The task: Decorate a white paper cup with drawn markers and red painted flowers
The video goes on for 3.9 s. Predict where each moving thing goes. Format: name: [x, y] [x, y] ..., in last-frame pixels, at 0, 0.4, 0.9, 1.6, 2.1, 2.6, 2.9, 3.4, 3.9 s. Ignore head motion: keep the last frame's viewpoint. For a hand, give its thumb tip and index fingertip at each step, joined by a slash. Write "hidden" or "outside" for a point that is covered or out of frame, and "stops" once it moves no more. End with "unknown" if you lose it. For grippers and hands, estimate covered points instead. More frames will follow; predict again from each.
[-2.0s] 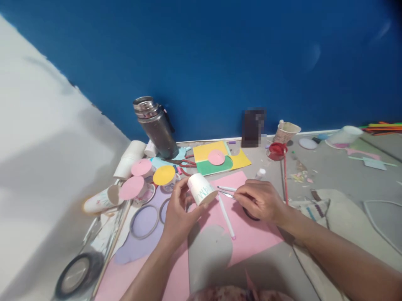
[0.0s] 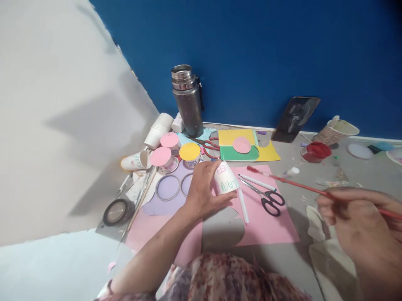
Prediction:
white paper cup with marker drawings: [225, 178] [225, 182] [219, 184] [221, 193] [218, 198] [222, 202] [232, 216] [234, 228] [229, 215]
red paintbrush: [320, 191] [311, 189] [295, 191] [319, 190] [368, 184] [323, 188] [316, 178] stops
left hand: [236, 194]/[222, 162] [235, 196]/[229, 165] [222, 199]/[223, 163] [215, 214]/[227, 176] [211, 210]/[221, 179] [210, 216]/[221, 181] [213, 229]/[231, 195] [218, 240]/[239, 207] [229, 223]/[227, 196]
right hand: [343, 200]/[334, 197] [314, 179]/[307, 191] [303, 188]/[304, 190] [320, 184]/[319, 186] [340, 171]/[333, 163] [323, 186]/[304, 174] [327, 188]/[307, 172] [312, 177]/[310, 177] [273, 193]/[268, 195]

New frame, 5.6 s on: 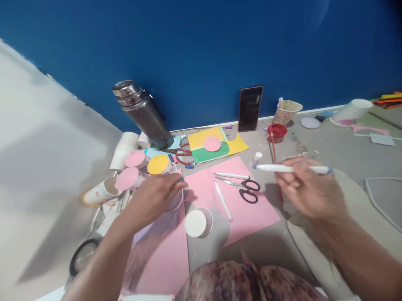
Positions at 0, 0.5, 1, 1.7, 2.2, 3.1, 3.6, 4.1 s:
white paper cup with marker drawings: [199, 222] [199, 222] [200, 202] [239, 198] [240, 194] [225, 181] [225, 183] [226, 184]
white marker with blue end: hidden [273, 172] [265, 176] [260, 176] [261, 172] [295, 204] [288, 206] hidden
teal marker cap: [181, 180] [201, 183] [201, 183] [201, 183] [201, 183] hidden hidden hidden
left hand: [194, 183]/[188, 197] [183, 241]/[190, 229] [209, 214]/[199, 182] [252, 251]/[230, 166] [238, 221]/[235, 175] [222, 197]/[220, 167] [225, 200]/[223, 170] [222, 200]/[222, 170]

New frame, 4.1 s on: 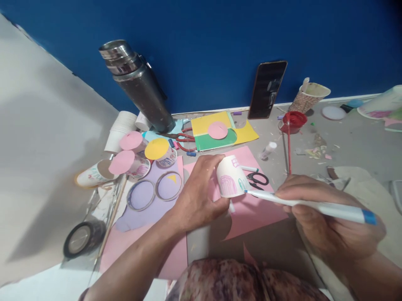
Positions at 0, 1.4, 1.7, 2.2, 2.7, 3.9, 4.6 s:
white paper cup with marker drawings: [232, 176] [234, 180] [235, 180] [237, 182] [238, 182] [239, 179] [246, 186]
white marker with blue end: hidden [305, 206] [307, 207] [312, 203] [329, 201] [345, 197] [273, 173]
left hand: [226, 194]/[229, 160] [227, 197]/[232, 165] [228, 198]/[232, 165] [230, 199]/[233, 166] [232, 201]/[232, 165] [236, 203]/[230, 165] [249, 232]/[240, 165]

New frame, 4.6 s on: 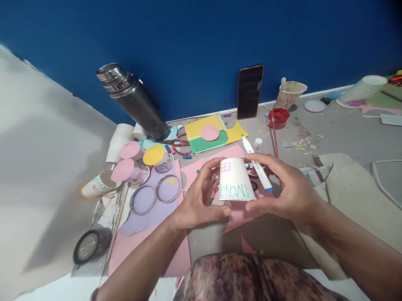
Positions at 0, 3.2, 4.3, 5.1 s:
white paper cup with marker drawings: [235, 180] [227, 174] stops
white marker with blue end: [257, 165] [305, 186] [298, 185] [309, 183]
left hand: [236, 218]/[227, 161] [230, 197]/[217, 162] [232, 197]/[217, 162] [233, 195]/[217, 162]
right hand: [240, 205]/[241, 160] [277, 184]/[276, 186] [275, 186]/[271, 187] [282, 182]/[278, 186]

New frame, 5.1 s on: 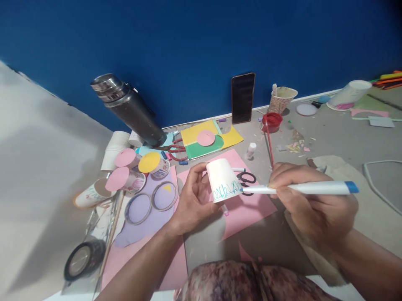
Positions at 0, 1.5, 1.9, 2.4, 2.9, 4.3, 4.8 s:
white paper cup with marker drawings: [223, 180] [228, 187] [229, 190] [222, 184] [222, 185] stops
white marker with blue end: [300, 189] [257, 173] [251, 176] [289, 200] [285, 196] [298, 194] [296, 192]
left hand: [228, 202]/[212, 169] [234, 219]/[221, 170] [228, 221]/[220, 168] [226, 209]/[217, 168] [226, 211]/[217, 170] [229, 214]/[216, 170] [229, 214]/[216, 171]
right hand: [274, 188]/[270, 193] [238, 213]/[240, 163] [237, 211]/[235, 166] [266, 206]/[256, 201] [262, 202]/[255, 198] [274, 196]/[264, 193] [273, 193]/[263, 192]

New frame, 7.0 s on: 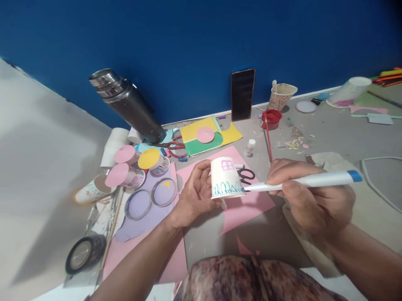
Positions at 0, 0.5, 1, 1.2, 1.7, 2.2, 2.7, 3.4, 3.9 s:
white paper cup with marker drawings: [226, 177] [225, 178] [224, 177] [223, 178] [220, 178] [223, 177] [217, 174] [204, 165] [194, 160]
white marker with blue end: [302, 182] [301, 183] [300, 183] [302, 182] [308, 178] [295, 168] [265, 170] [247, 159] [231, 175]
left hand: [226, 205]/[214, 165] [228, 204]/[216, 166] [228, 204]/[215, 165] [227, 204]/[215, 165] [223, 203]/[218, 163] [223, 199]/[212, 162] [217, 186]/[210, 161] [202, 177]/[201, 156] [196, 169]/[189, 152]

